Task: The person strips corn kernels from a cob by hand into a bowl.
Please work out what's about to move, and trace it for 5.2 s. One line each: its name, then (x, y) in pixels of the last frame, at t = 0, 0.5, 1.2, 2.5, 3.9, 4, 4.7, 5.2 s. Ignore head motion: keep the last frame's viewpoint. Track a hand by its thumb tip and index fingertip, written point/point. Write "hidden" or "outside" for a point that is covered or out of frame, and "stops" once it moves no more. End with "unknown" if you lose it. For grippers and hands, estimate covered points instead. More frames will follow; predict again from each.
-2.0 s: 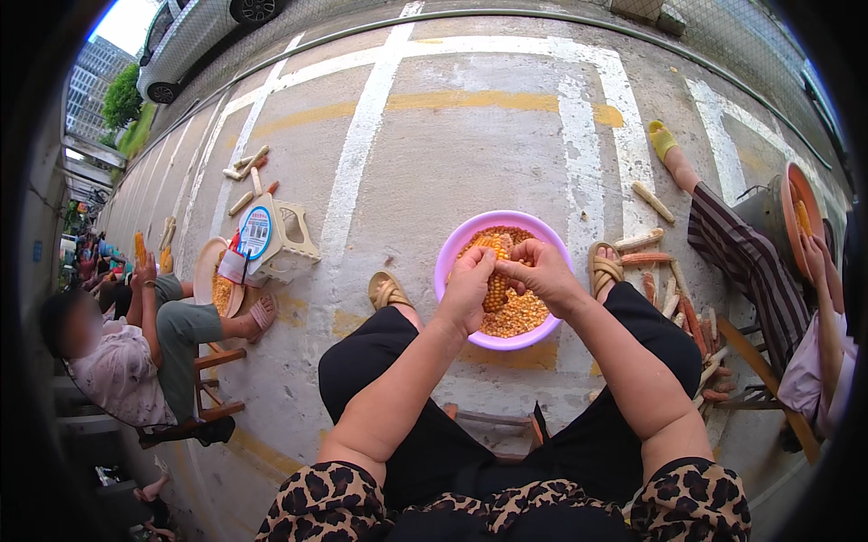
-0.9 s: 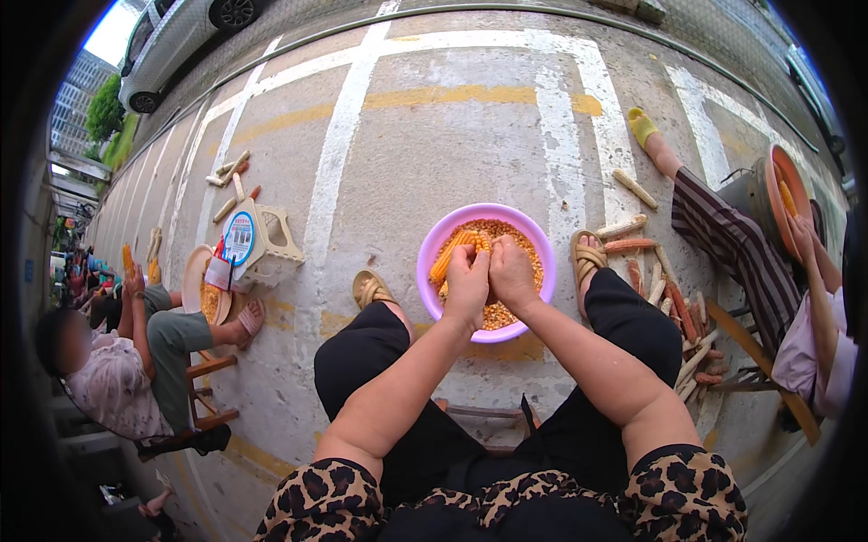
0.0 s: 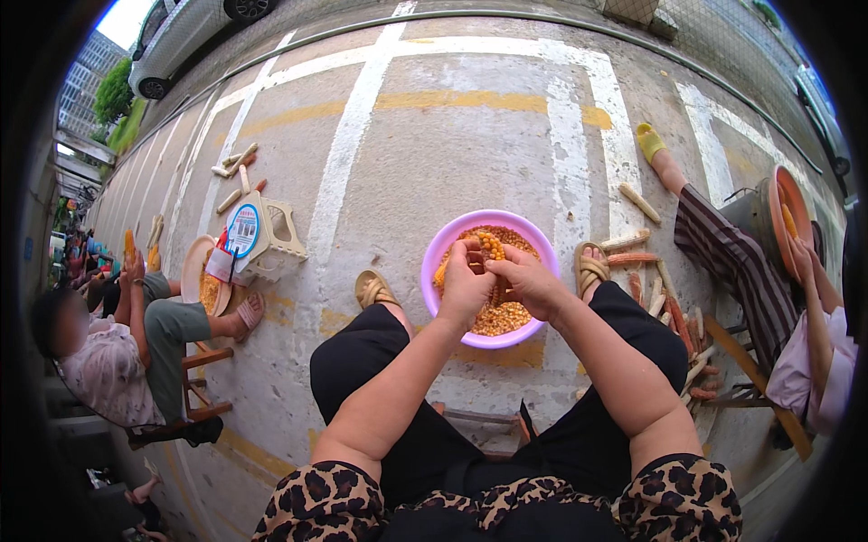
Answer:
partly shelled reddish corn cob: (494, 266) (500, 271) (503, 271) (499, 278) (506, 276) (506, 275) (517, 262) (491, 254)
left hand: (500, 266)/(489, 244) (490, 237)/(486, 243) (477, 232)/(480, 245) (484, 248)/(487, 250) (492, 247)/(496, 249) (494, 248)/(498, 250) (486, 258)/(497, 257) (482, 243)/(496, 236)
right hand: (491, 258)/(484, 253) (492, 267)/(487, 256) (494, 273)/(494, 250) (484, 280)/(496, 260) (497, 280)/(500, 260) (497, 280)/(501, 261) (507, 271)/(510, 244) (502, 248)/(504, 249)

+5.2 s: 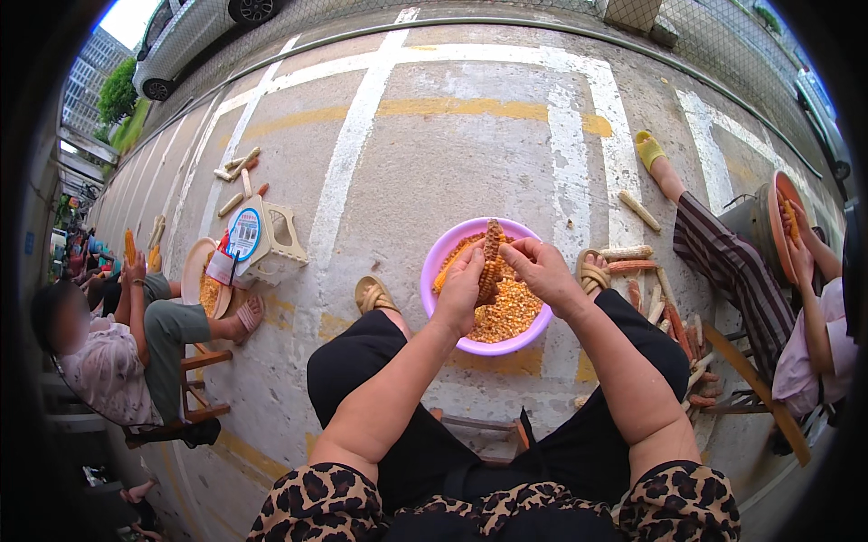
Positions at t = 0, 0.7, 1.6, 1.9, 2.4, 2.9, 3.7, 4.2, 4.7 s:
partly shelled reddish corn cob: (490, 260) (488, 267) (493, 272) (513, 269) (527, 267) (528, 268) (534, 264) (532, 267) (528, 261)
left hand: (481, 249)/(495, 242) (477, 257)/(492, 258) (485, 251)/(498, 259) (501, 257)/(515, 265) (514, 259)/(516, 264) (514, 262)/(520, 268) (515, 262)/(519, 266) (518, 268)/(520, 271) (507, 261)/(519, 259)
right hand: (501, 255)/(502, 256) (503, 248)/(505, 265) (512, 250)/(512, 261) (514, 240)/(505, 252) (530, 226)/(520, 246) (531, 227)/(523, 249) (543, 226)/(530, 241) (545, 233)/(529, 247) (537, 222)/(532, 238)

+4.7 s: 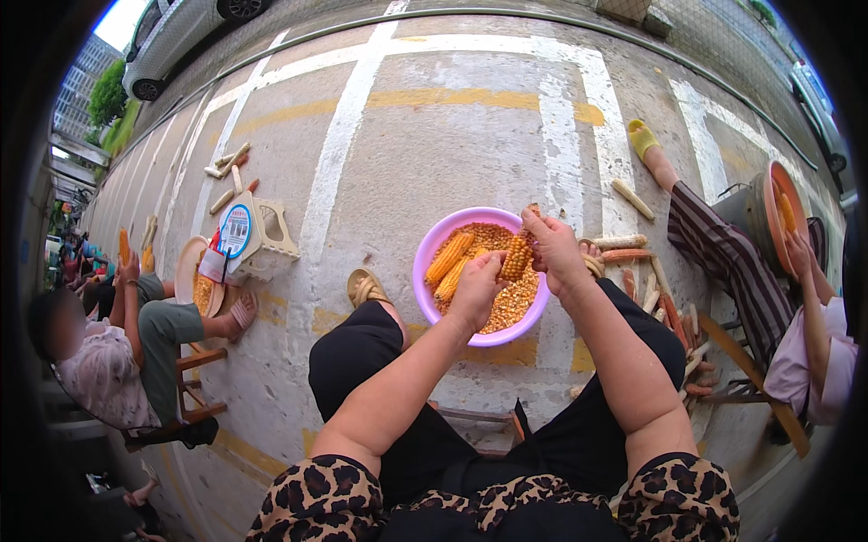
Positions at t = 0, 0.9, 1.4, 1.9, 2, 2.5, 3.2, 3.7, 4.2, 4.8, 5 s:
partly shelled reddish corn cob: (519, 251) (509, 266) (514, 263) (515, 258) (520, 253) (517, 260) (527, 244) (531, 242) (527, 246) (520, 257) (519, 258)
left hand: (499, 251)/(511, 250) (498, 251)/(499, 258) (503, 245)/(507, 256) (488, 243)/(500, 256) (483, 239)/(498, 254) (500, 251)/(504, 265) (496, 248)/(499, 263) (505, 256)/(502, 260) (486, 236)/(496, 239) (513, 259)/(509, 262) (511, 258)/(507, 262)
right hand: (528, 211)/(523, 228) (510, 231)/(507, 244) (518, 222)/(509, 239) (521, 218)/(510, 234) (528, 216)/(516, 231) (530, 223)/(516, 237) (545, 209)/(533, 223) (554, 206)/(543, 220) (541, 205)/(534, 220) (533, 218)/(519, 231) (531, 219)/(518, 232)

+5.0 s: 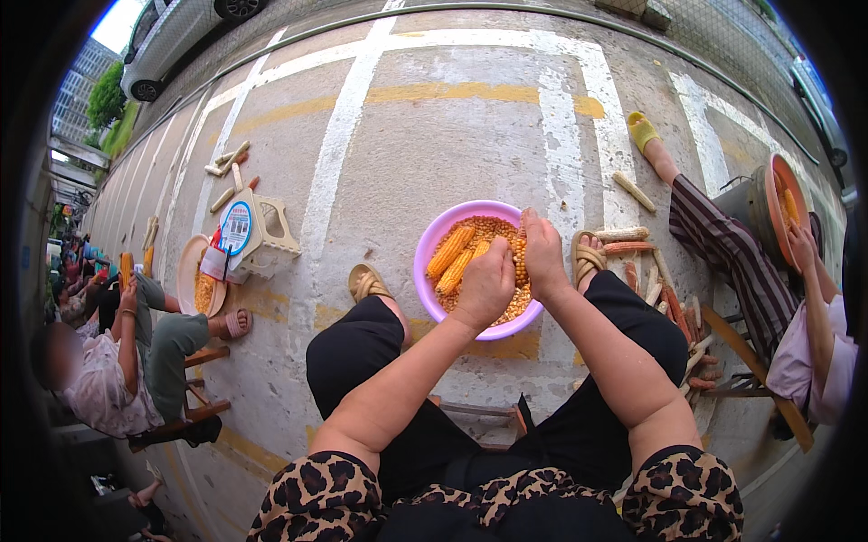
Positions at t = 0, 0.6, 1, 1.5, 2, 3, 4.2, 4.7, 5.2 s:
partly shelled reddish corn cob: (519, 251) (526, 244) (523, 248) (521, 248) (524, 238) (513, 258) (515, 259) (511, 247) (493, 240)
left hand: (511, 251)/(508, 255) (509, 242)/(512, 254) (506, 247)/(510, 257) (508, 243)/(506, 259) (494, 242)/(504, 246) (502, 241)/(507, 247) (502, 245)/(508, 248) (498, 234)/(515, 244) (489, 233)/(500, 234)
right hand: (531, 212)/(518, 225) (538, 205)/(521, 219) (541, 215)/(522, 226) (536, 213)/(522, 222) (541, 202)/(539, 217) (518, 218)/(504, 225) (514, 220)/(507, 230) (514, 207)/(507, 227) (498, 231)/(497, 239)

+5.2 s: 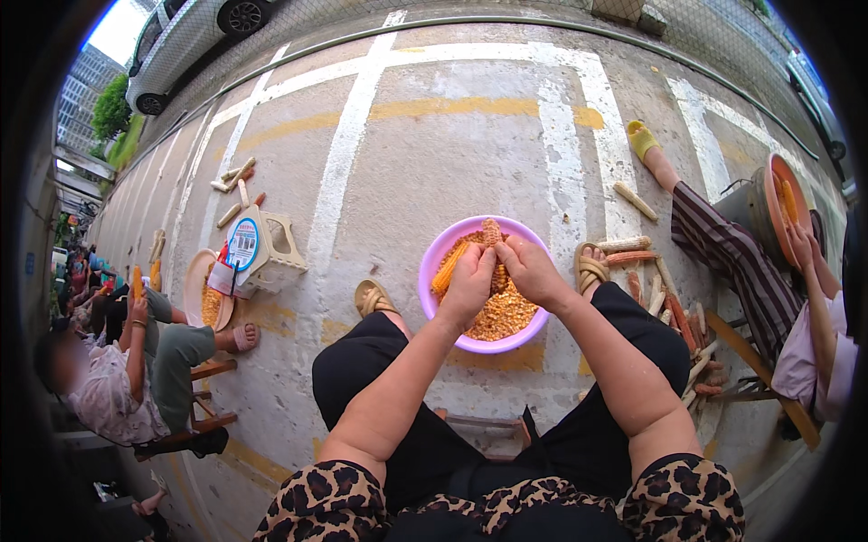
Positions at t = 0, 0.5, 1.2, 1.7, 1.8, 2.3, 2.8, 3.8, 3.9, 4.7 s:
partly shelled reddish corn cob: (495, 255) (482, 251) (487, 254) (465, 252) (458, 251) (455, 247) (493, 236) hidden hidden hidden
left hand: (491, 249)/(502, 248) (477, 245)/(488, 243) (479, 249)/(492, 243) (461, 251)/(467, 244) (456, 251)/(460, 244) (451, 244)/(455, 236) (482, 235)/(488, 229) (449, 285)/(443, 277) (445, 281)/(439, 273) (473, 287)/(466, 281)
right hand: (500, 246)/(499, 253) (499, 247)/(500, 263) (510, 241)/(504, 258) (507, 234)/(501, 250) (501, 234)/(498, 252) (487, 260)/(484, 260) (491, 233)/(484, 241) (603, 204)/(591, 200) (594, 201)/(584, 197) (538, 195)/(536, 188)

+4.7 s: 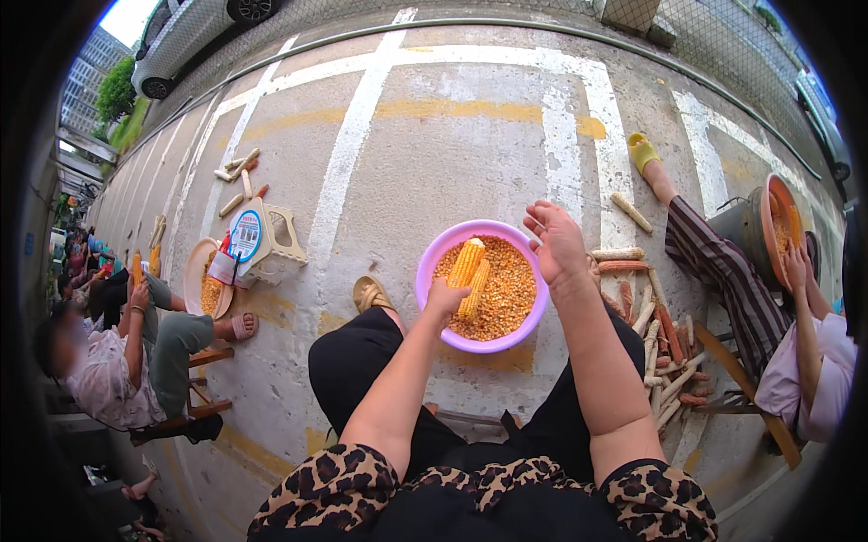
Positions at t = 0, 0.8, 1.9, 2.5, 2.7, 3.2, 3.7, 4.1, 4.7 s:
full yellow corn cob: (464, 268) (477, 354) (478, 348) (483, 352) (478, 355) (481, 346) stops
left hand: (471, 290)/(465, 283) (507, 335)/(492, 302) (493, 314)/(497, 310) (491, 317)/(493, 315) (482, 316)/(489, 317) (482, 307)/(492, 311) stops
right hand: (538, 209)/(537, 201) (527, 267)/(511, 257) (500, 269)/(492, 265) (501, 267)/(492, 267) (493, 274)/(489, 271) (500, 268)/(490, 266) (494, 274)/(492, 268) stops

